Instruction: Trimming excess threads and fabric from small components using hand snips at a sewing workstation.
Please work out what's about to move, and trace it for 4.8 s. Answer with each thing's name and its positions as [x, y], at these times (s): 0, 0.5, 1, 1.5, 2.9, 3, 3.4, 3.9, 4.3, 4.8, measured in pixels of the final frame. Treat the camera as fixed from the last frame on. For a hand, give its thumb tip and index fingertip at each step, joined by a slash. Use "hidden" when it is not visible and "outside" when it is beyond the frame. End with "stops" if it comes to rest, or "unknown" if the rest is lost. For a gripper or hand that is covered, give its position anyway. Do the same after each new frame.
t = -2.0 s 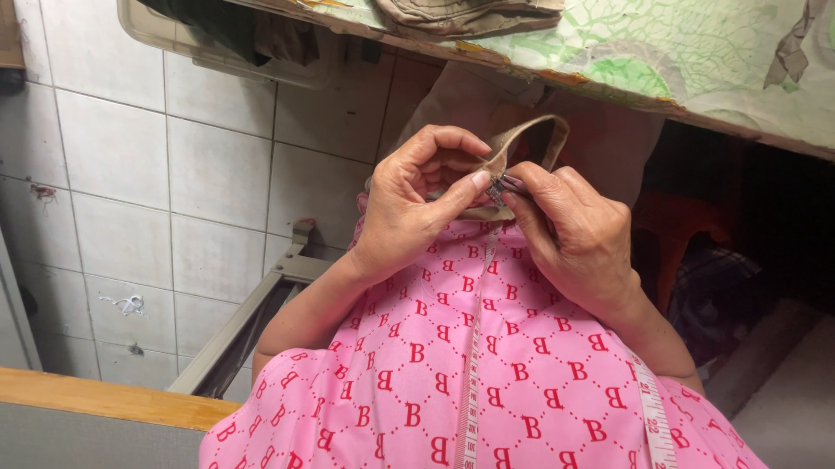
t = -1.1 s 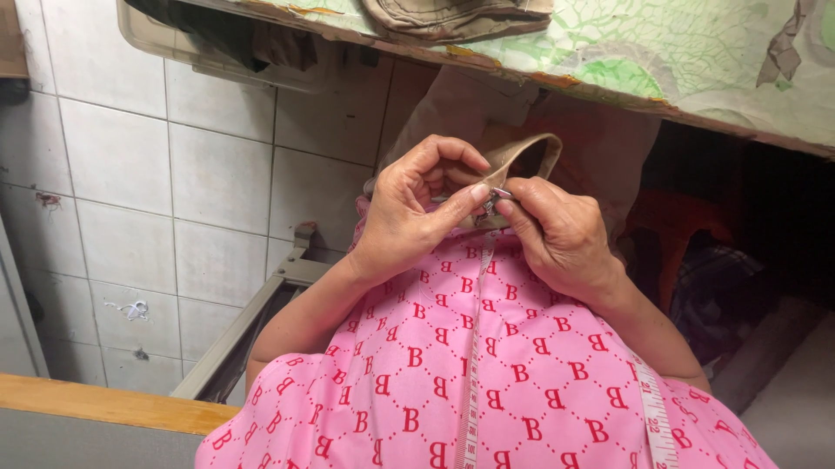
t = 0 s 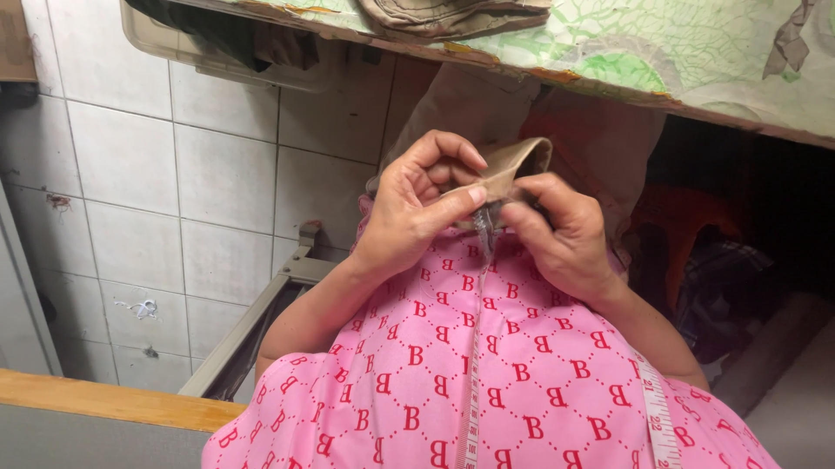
tan fabric cuff piece: [502, 169] [487, 166] [488, 164] [496, 160] [499, 160] [498, 160] [503, 160] [509, 165] [487, 167] [483, 152]
blue-handled thread snips: [522, 199] [505, 189] [504, 187] [513, 183] [544, 193] [537, 199] [527, 209] [578, 208] [604, 190] [546, 173]
left hand: [484, 195]/[480, 161] [464, 183]/[458, 151] [472, 182]/[465, 158] [478, 181]/[473, 165] [469, 178]/[475, 148] [471, 179]/[474, 148] [477, 179]/[482, 152] [487, 185]/[495, 165] [456, 174]/[464, 160] [475, 177]/[479, 174]
right hand: [516, 197]/[515, 194] [494, 191]/[496, 183] [495, 189]/[493, 180] [500, 187]/[493, 192] [504, 181]/[511, 174] [497, 186]/[507, 175] [512, 181]/[521, 184] [537, 186]/[547, 192] [562, 170]/[578, 156] [514, 163]/[531, 138]

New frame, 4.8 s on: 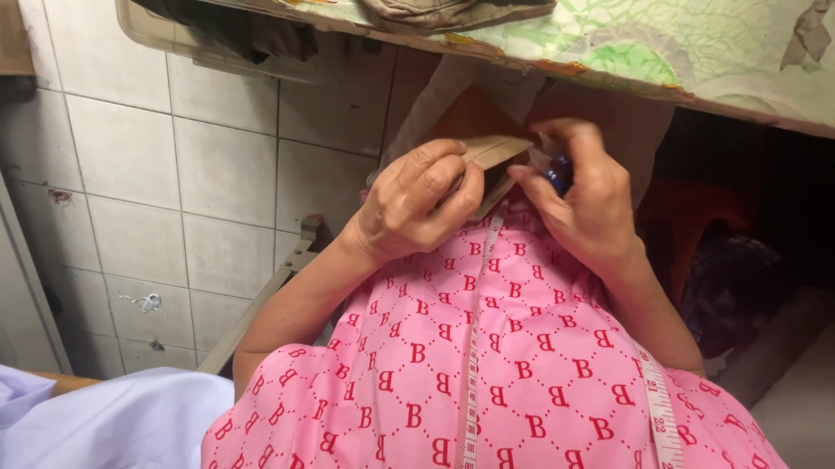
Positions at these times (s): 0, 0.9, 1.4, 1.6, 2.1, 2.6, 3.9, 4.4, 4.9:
tan fabric cuff piece: [488, 150] [470, 148] [461, 151] [475, 158] [485, 175] [451, 164] [483, 160] [482, 155] [483, 166]
blue-handled thread snips: [553, 169] [500, 172] [529, 174] [555, 159] [547, 193] [614, 162] [608, 186] [510, 171] [522, 176]
left hand: [479, 176]/[484, 172] [470, 196]/[472, 199] [475, 201]/[475, 205] [465, 200]/[467, 197] [470, 220]/[473, 215] [424, 148]/[431, 149] [467, 162]/[463, 149] [465, 164]/[475, 151] [463, 170]/[469, 156]
right hand: [520, 160]/[538, 133] [487, 180]/[490, 173] [477, 168]/[488, 150] [514, 139]/[527, 138] [516, 191]/[518, 187] [575, 158]/[585, 139] [553, 180]/[578, 132] [505, 180]/[510, 172] [518, 179]/[519, 169]

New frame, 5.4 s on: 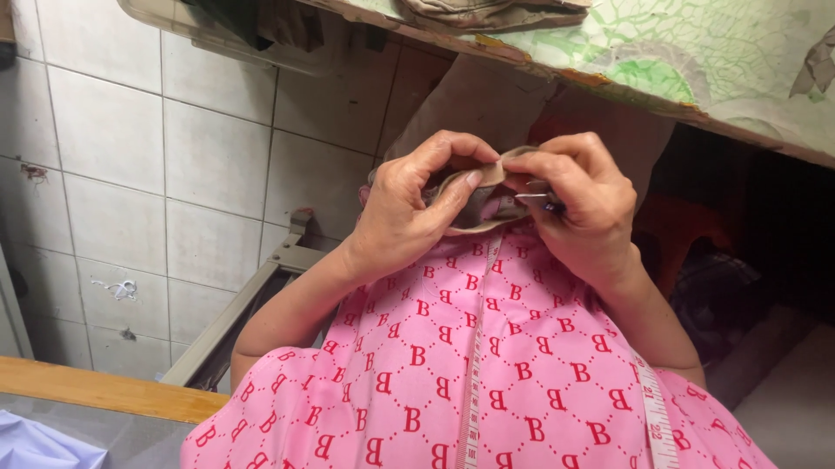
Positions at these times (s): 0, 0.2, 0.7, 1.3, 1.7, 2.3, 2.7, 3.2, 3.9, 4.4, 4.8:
tan fabric cuff piece: [493, 177] [494, 173] [495, 190] [481, 169] [483, 152] [473, 146] [470, 145] [476, 151] [489, 167] [496, 178] [505, 191]
blue-handled thread snips: [545, 198] [546, 198] [530, 250] [551, 188] [605, 176] [520, 191] [515, 190] [552, 200] [583, 166] [580, 164] [561, 246]
left hand: [480, 176]/[491, 160] [486, 176]/[489, 156] [478, 181]/[481, 169] [485, 190]/[462, 157] [480, 178]/[482, 186] [480, 210]/[475, 214] [487, 224]/[482, 210] [497, 236]/[490, 219] [484, 218]/[483, 212] [492, 223]/[488, 211] [484, 217]/[477, 217]
right hand: [516, 172]/[514, 160] [531, 176]/[523, 173] [547, 218]/[536, 204] [529, 164]/[522, 158] [557, 179]/[581, 141] [509, 204]/[512, 189] [503, 200]/[511, 190] [495, 193]/[503, 177] [537, 165]/[535, 153] [528, 172]/[529, 173] [529, 224]/[533, 221]

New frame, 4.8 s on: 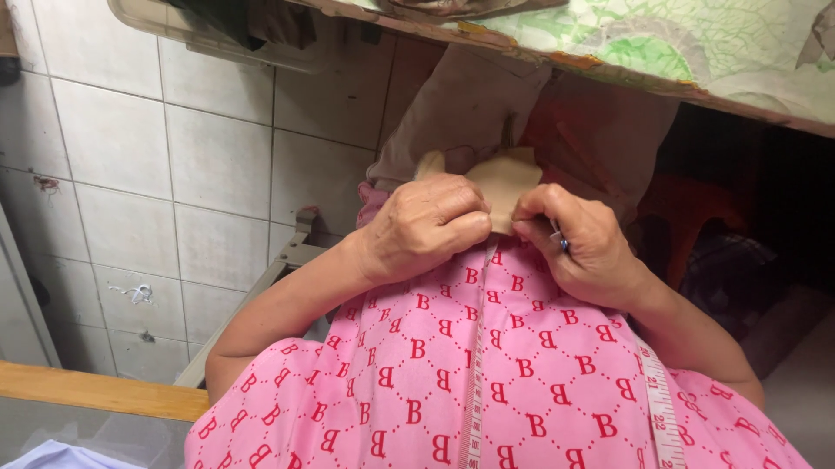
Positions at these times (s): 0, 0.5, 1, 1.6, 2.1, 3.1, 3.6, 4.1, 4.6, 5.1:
tan fabric cuff piece: [498, 185] [476, 147] [494, 165] [489, 156] [495, 152] [502, 161] [498, 172] [500, 176] [487, 203] [432, 171]
blue-handled thread snips: [560, 238] [518, 185] [600, 152] [508, 172] [510, 171] [520, 179] [552, 184] [588, 193] [587, 210] [643, 171]
left hand: [475, 214]/[469, 214] [449, 147]/[456, 142] [465, 173]/[466, 155] [470, 162]/[482, 151] [473, 164]/[486, 153] [482, 172]/[495, 160] [479, 175]/[487, 170] [470, 173]/[481, 162] [483, 183]/[489, 170] [404, 159]/[421, 160]
right hand: [526, 217]/[530, 213] [495, 173]/[508, 144] [553, 128]/[561, 134] [504, 179]/[503, 165] [506, 176]/[509, 161] [512, 186]/[512, 178] [494, 185]/[518, 172] [517, 192]/[544, 168] [527, 198]/[533, 197] [620, 167]/[620, 146]

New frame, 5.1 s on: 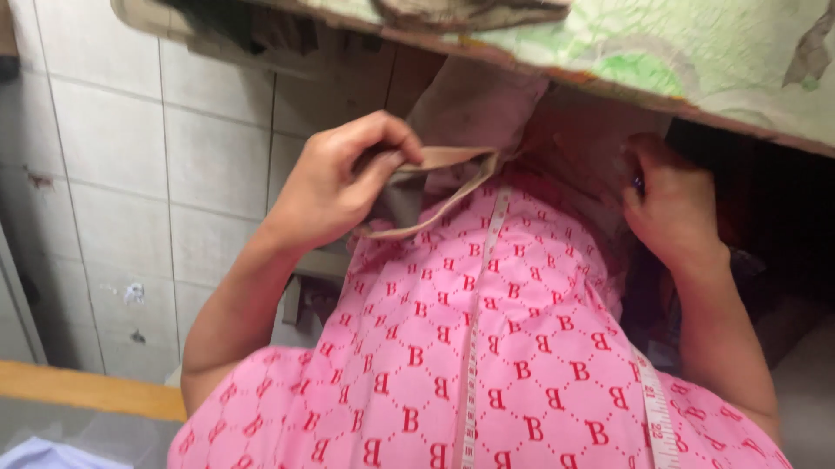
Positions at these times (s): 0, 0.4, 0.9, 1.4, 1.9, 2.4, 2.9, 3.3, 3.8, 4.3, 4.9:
tan fabric cuff piece: [431, 176] [497, 175] [490, 157] [490, 157] [492, 160] [490, 162] [485, 185] [421, 132] [481, 176] [493, 186] [494, 184]
blue-handled thread snips: [637, 180] [563, 186] [578, 184] [518, 189] [529, 178] [544, 200] [531, 228] [595, 192] [568, 168] [562, 168] [522, 181]
left hand: [403, 163]/[420, 165] [487, 184]/[477, 169] [491, 207]/[497, 188] [490, 239]/[487, 210] [490, 248]/[487, 210] [496, 245]/[492, 209] [497, 229]/[493, 211] [429, 137]/[442, 139] [470, 159]/[471, 150] [484, 164]/[496, 159] [486, 167]/[498, 155]
right hand: [615, 176]/[614, 156] [525, 172]/[527, 159] [555, 182]/[555, 163] [506, 199]/[505, 187] [521, 182]/[516, 181] [505, 179]/[516, 176] [507, 202]/[514, 198] [569, 181]/[577, 169] [536, 150]/[531, 143] [548, 172]/[558, 151] [518, 185]/[523, 173]

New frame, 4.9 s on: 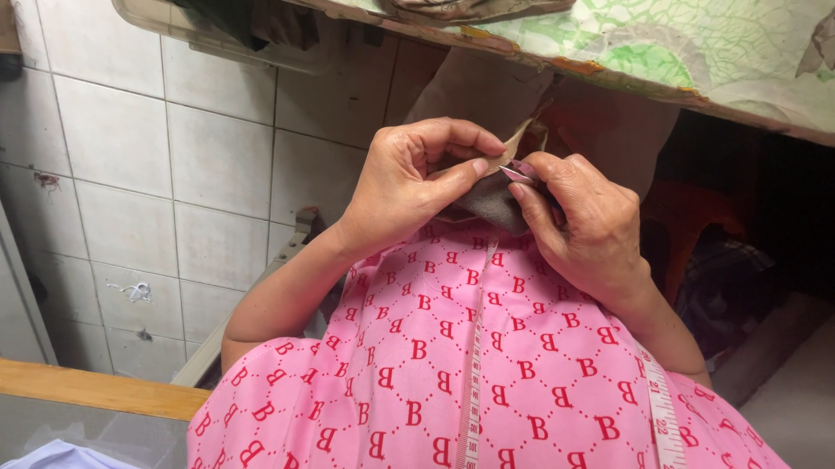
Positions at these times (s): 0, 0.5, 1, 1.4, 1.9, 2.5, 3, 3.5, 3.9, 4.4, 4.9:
tan fabric cuff piece: [496, 180] [499, 177] [500, 178] [503, 183] [486, 191] [494, 196] [455, 186] [496, 139] [484, 138] [481, 139] [488, 150]
blue-handled thread snips: [524, 177] [529, 175] [641, 139] [557, 188] [548, 201] [543, 215] [595, 169] [574, 174] [530, 176] [523, 178] [545, 175]
left hand: [487, 163]/[499, 150] [490, 164]/[502, 151] [487, 167]/[496, 155] [491, 177]/[498, 163] [489, 174]/[498, 148] [489, 180]/[494, 158] [453, 155]/[466, 157] [478, 152]/[485, 154] [490, 178]/[491, 181] [490, 189]/[491, 191] [495, 206]/[495, 194]
right hand: [520, 181]/[525, 169] [525, 183]/[529, 169] [590, 161]/[607, 151] [516, 177]/[541, 185] [534, 184]/[520, 164] [536, 197]/[530, 191] [570, 166]/[569, 151] [551, 146]/[549, 141] [522, 186]/[529, 167] [514, 184]/[525, 173] [498, 173]/[513, 141]

